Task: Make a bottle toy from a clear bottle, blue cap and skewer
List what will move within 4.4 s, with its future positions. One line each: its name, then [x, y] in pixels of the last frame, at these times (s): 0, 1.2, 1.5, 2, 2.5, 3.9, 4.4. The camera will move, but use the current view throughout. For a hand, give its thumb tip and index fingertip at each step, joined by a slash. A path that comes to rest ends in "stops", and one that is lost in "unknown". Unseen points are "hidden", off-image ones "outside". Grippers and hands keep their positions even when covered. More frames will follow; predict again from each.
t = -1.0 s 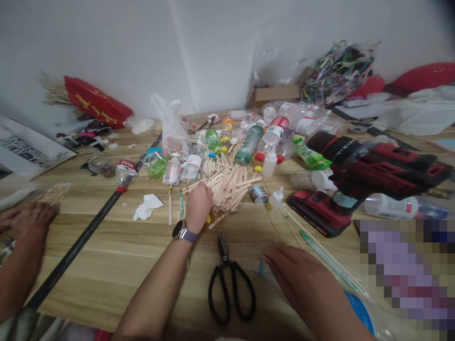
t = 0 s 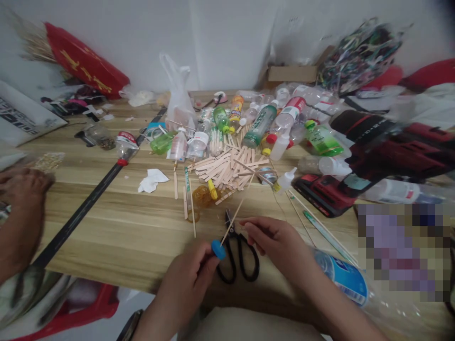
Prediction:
wooden skewer with blue cap and stick propeller: [229, 230] [246, 227] [234, 234] [230, 236] [232, 241] [232, 239] [254, 214]
thin thread: hidden hidden hidden [244, 195] [284, 215] [277, 208] [238, 231]
left hand: [214, 255]/[215, 269] [214, 279]/[225, 250] [222, 233]/[229, 228] [233, 230]/[236, 229] [237, 234]/[237, 254] [225, 228]/[228, 238] [221, 217]/[221, 223]
right hand: [244, 224]/[236, 230] [256, 204]/[245, 212] [240, 214]/[230, 223] [232, 218]/[233, 240] [230, 224]/[224, 231] [241, 252]/[243, 263] [252, 239]/[251, 250]

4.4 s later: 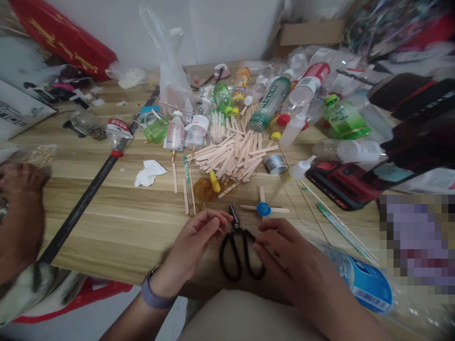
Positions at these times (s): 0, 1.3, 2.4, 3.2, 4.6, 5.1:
wooden skewer with blue cap and stick propeller: [262, 212] [279, 183] [247, 201] [240, 207] [241, 215] [241, 216]
thin thread: [243, 232] hidden [296, 199] hidden [244, 229] [244, 234]
left hand: [224, 217]/[224, 223] [289, 174]/[285, 183] [251, 230]/[249, 235] [246, 241]/[253, 240] [234, 231]/[242, 229] [236, 235]/[244, 237]
right hand: [259, 241]/[258, 252] [311, 187]/[310, 203] [262, 235]/[258, 237] [266, 246]/[259, 252] [258, 237]/[254, 248] [252, 241]/[248, 247]

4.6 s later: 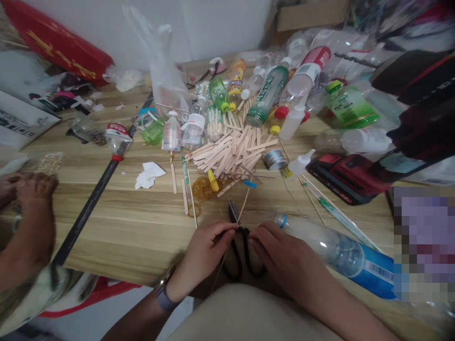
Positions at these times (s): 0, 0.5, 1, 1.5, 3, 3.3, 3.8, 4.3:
wooden skewer with blue cap and stick propeller: [240, 214] [240, 215] [240, 213] [240, 214] [233, 207] [227, 205] [231, 217] [233, 211]
thin thread: [243, 228] [243, 233] [242, 231] [241, 233] [240, 234] [240, 234] [245, 226] [295, 195]
left hand: [232, 231]/[241, 228] [235, 235]/[244, 236] [234, 233]/[243, 230] [235, 234]/[246, 233] [231, 225]/[225, 231] [229, 225]/[217, 235] [239, 233]/[232, 229] [238, 225]/[232, 223]
right hand: [256, 236]/[253, 247] [251, 239]/[248, 246] [250, 239]/[245, 245] [247, 235]/[239, 231] [259, 236]/[253, 246] [260, 231]/[258, 243] [253, 224]/[250, 234] [244, 229]/[241, 242]

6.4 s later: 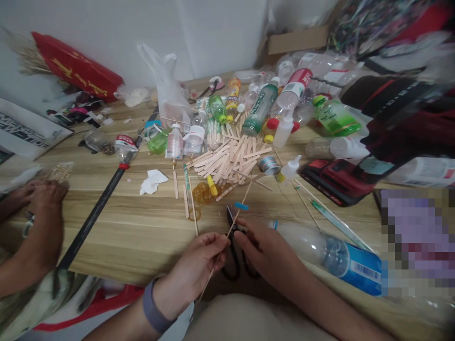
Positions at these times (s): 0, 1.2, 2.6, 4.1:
thin thread: hidden [286, 198] [227, 235] [285, 201]
left hand: [234, 238]/[224, 245] [236, 233]/[227, 241] [225, 226]/[215, 240] [228, 250]/[235, 253]
right hand: [236, 233]/[230, 224] [230, 236]/[225, 239] [233, 233]/[235, 247] [239, 247]/[233, 251]

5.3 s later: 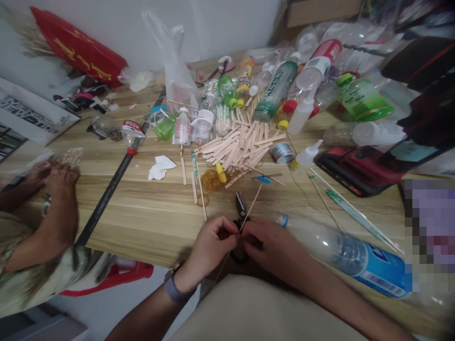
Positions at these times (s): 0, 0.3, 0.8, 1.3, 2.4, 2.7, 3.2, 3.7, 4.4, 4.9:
left hand: [237, 237]/[234, 235] [233, 236]/[237, 236] [235, 234]/[245, 241] [237, 234]/[243, 244] [234, 235]/[242, 246] [235, 235]/[243, 247] [234, 234]/[241, 243] [232, 229]/[240, 228] [243, 220]/[244, 229] [243, 222]/[250, 231]
right hand: [251, 243]/[246, 247] [250, 239]/[246, 244] [247, 229]/[242, 234] [246, 233]/[239, 230] [248, 228]/[246, 231] [248, 226]/[240, 223] [264, 228]/[264, 235] [255, 220]/[256, 230] [249, 222]/[250, 229] [252, 226]/[252, 230]

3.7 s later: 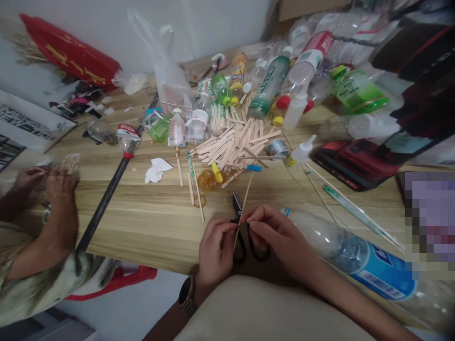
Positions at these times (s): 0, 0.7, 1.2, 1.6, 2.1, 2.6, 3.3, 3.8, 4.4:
left hand: [229, 229]/[237, 228] [238, 221]/[240, 229] [239, 221]/[247, 231] [236, 216]/[237, 222] [237, 222]/[243, 222] [241, 226]/[246, 223] [243, 223]/[238, 221] [238, 227]/[237, 224] [234, 226]/[238, 231]
right hand: [249, 220]/[252, 230] [245, 222]/[246, 229] [248, 225]/[249, 230] [250, 217]/[249, 223] [253, 216]/[246, 219] [248, 219]/[237, 220] [247, 229]/[241, 234] [247, 225]/[245, 230] [246, 224]/[240, 229]

